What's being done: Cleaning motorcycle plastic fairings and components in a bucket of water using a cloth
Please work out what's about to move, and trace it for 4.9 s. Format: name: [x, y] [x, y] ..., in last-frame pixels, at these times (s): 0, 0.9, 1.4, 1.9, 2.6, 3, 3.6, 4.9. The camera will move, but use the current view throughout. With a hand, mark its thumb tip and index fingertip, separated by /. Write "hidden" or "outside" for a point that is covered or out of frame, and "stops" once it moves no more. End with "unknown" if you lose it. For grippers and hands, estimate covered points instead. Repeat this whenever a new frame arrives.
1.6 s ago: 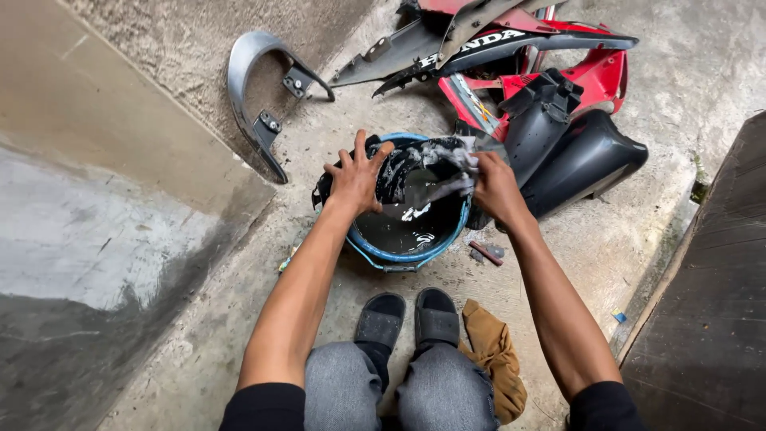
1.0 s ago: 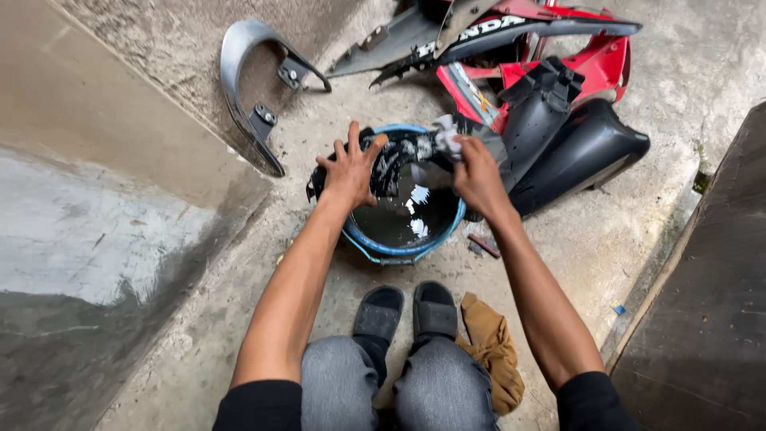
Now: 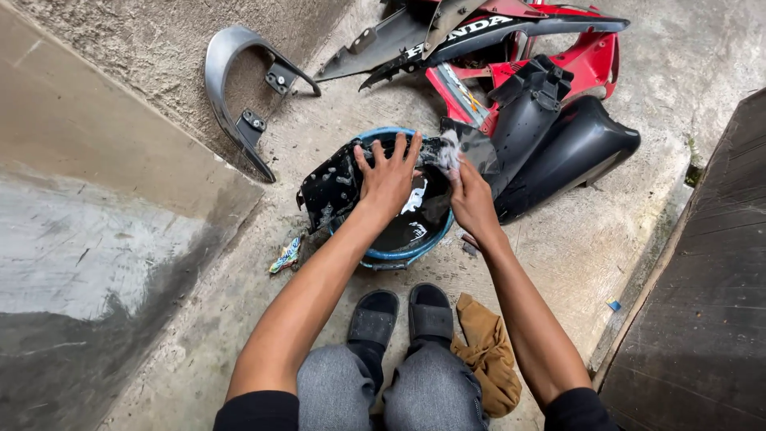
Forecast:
black plastic motorcycle cover: [393, 168] [387, 169] [394, 165] [392, 170] [391, 190] [383, 197] [391, 193] [374, 174]
light grey cloth: [449, 152] [435, 165] [444, 169] [459, 149] [450, 143] [468, 152] [458, 162] [463, 170]
left hand: [418, 174]/[416, 134] [393, 170]/[401, 145] [400, 160]/[407, 137] [404, 171]/[412, 142] [398, 189]/[413, 165] [395, 201]/[414, 176] [396, 201]/[412, 175] [354, 187]/[375, 165]
right hand: [453, 171]/[450, 157] [444, 193]/[430, 174] [456, 197]/[445, 178] [463, 176]/[453, 160] [450, 173]/[445, 152] [474, 166]/[471, 150] [447, 187]/[450, 166] [468, 189]/[469, 166]

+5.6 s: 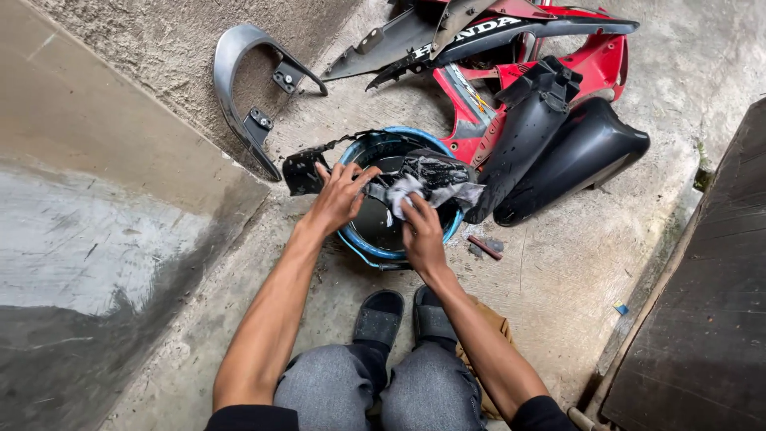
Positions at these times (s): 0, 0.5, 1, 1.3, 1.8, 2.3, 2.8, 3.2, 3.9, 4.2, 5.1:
light grey cloth: [414, 195] [416, 183] [449, 174] [415, 174] [426, 163] [430, 139] [416, 82] [412, 173] [415, 181] [425, 168] [432, 165]
left hand: [359, 195]/[378, 170] [353, 208]/[365, 190] [356, 228]/[377, 194] [387, 208]/[381, 191] [374, 209]/[378, 194] [369, 212]/[380, 196] [365, 220]/[381, 197] [379, 213]/[384, 189] [391, 200]/[395, 175] stops
right hand: [408, 220]/[400, 203] [424, 208]/[413, 191] [454, 197]/[446, 178] [433, 187]/[420, 172] [442, 170]/[430, 157] [450, 133]/[432, 109] [447, 92]/[432, 63] [429, 184]/[421, 163] [423, 203]/[406, 184] [437, 190]/[421, 175] [442, 189]/[427, 170]

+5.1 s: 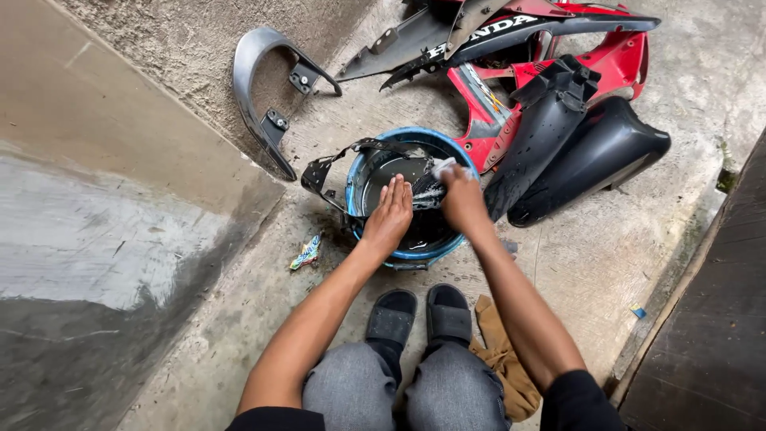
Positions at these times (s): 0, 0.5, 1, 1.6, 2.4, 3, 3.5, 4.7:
light grey cloth: [445, 170] [464, 178] [465, 190] [471, 204] [441, 205] [433, 202] [426, 186] [464, 181]
left hand: [402, 205]/[407, 184] [401, 206]/[409, 185] [405, 210]/[409, 185] [405, 212]/[408, 185] [403, 214]/[408, 186] [403, 218]/[407, 186] [401, 222]/[406, 187] [417, 225]/[411, 183]
right hand: [456, 194]/[441, 175] [463, 206]/[453, 178] [462, 226]/[457, 201] [468, 229]/[477, 205] [439, 232]/[444, 209] [442, 223]/[443, 198] [429, 210]/[421, 187] [471, 198]/[456, 183]

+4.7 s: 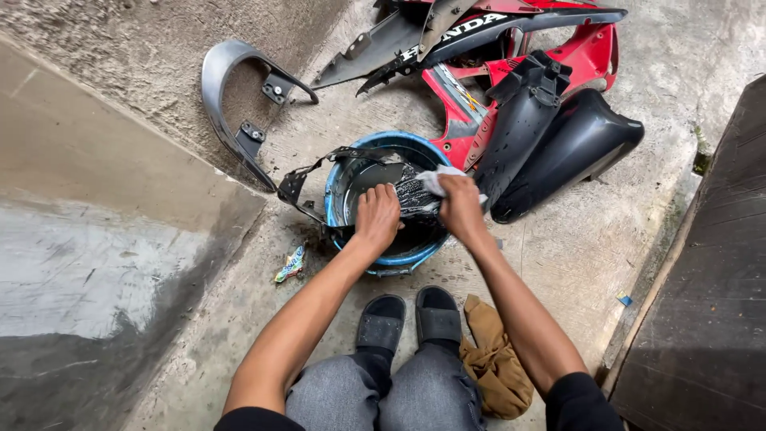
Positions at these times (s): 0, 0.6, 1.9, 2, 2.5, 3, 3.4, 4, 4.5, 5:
black plastic motorcycle cover: [373, 198] [390, 183] [379, 194] [380, 192] [383, 192] [385, 190] [394, 174] [410, 168] [393, 161] [375, 173]
light grey cloth: [440, 181] [442, 190] [417, 196] [422, 192] [444, 188] [425, 191] [466, 182] [496, 170] [467, 132] [426, 147]
left hand: [398, 228]/[387, 187] [352, 199]/[370, 182] [394, 210]/[400, 193] [392, 210]/[399, 193] [404, 217]/[410, 192] [402, 214]/[408, 189] [392, 202]/[403, 183] [385, 198]/[403, 196] [355, 189]/[379, 191] [352, 210]/[373, 211]
right hand: [448, 198]/[433, 184] [446, 206]/[441, 191] [425, 218]/[417, 204] [430, 217]/[426, 205] [447, 202]/[448, 194] [434, 214]/[428, 200] [465, 193]/[468, 181] [494, 179]/[496, 170] [468, 142]/[465, 128] [431, 153]/[430, 140]

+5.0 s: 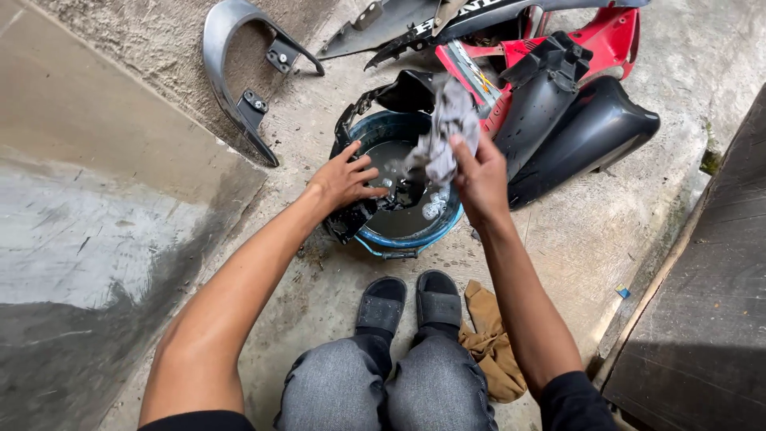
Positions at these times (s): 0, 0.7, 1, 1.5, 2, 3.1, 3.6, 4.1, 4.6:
light grey cloth: [446, 132] [452, 140] [456, 146] [411, 177] [404, 177] [413, 175] [424, 192] [418, 188] [412, 189]
left hand: [359, 194]/[381, 196] [381, 213]/[388, 202] [361, 221]/[383, 189] [374, 208]/[375, 181] [374, 204]/[377, 183] [375, 202]/[389, 152] [375, 201]/[394, 165] [381, 203]/[394, 174] [387, 203]/[400, 181]
right hand: [452, 138]/[452, 124] [436, 162]/[447, 137] [439, 157]/[459, 126] [419, 194]/[416, 179] [410, 193]/[411, 178] [417, 190]/[417, 177] [401, 219]/[393, 208] [407, 202]/[402, 190] [412, 206]/[413, 192]

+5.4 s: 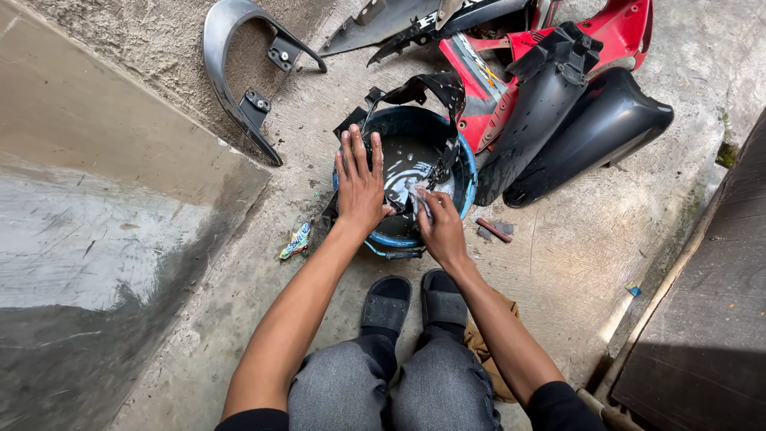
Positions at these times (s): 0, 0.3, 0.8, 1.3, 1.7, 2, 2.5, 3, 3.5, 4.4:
light grey cloth: [424, 200] [424, 194] [433, 194] [447, 182] [436, 164] [448, 177] [444, 168] [441, 172] [441, 181] [430, 168]
left hand: [392, 213]/[374, 135] [387, 215]/[373, 139] [386, 218]/[374, 142] [383, 219]/[372, 141] [385, 220]/[375, 143] [385, 220]/[375, 143] [385, 221]/[375, 144] [384, 222]/[376, 146] [384, 224]/[375, 148] [384, 223]/[378, 174]
right hand: [420, 207]/[418, 195] [419, 206]/[417, 195] [428, 208]/[426, 196] [440, 190]/[442, 174] [440, 188]/[437, 156] [444, 196]/[445, 179] [441, 184]/[437, 172] [436, 187]/[436, 180] [438, 193]/[438, 187] [437, 175]/[436, 170]

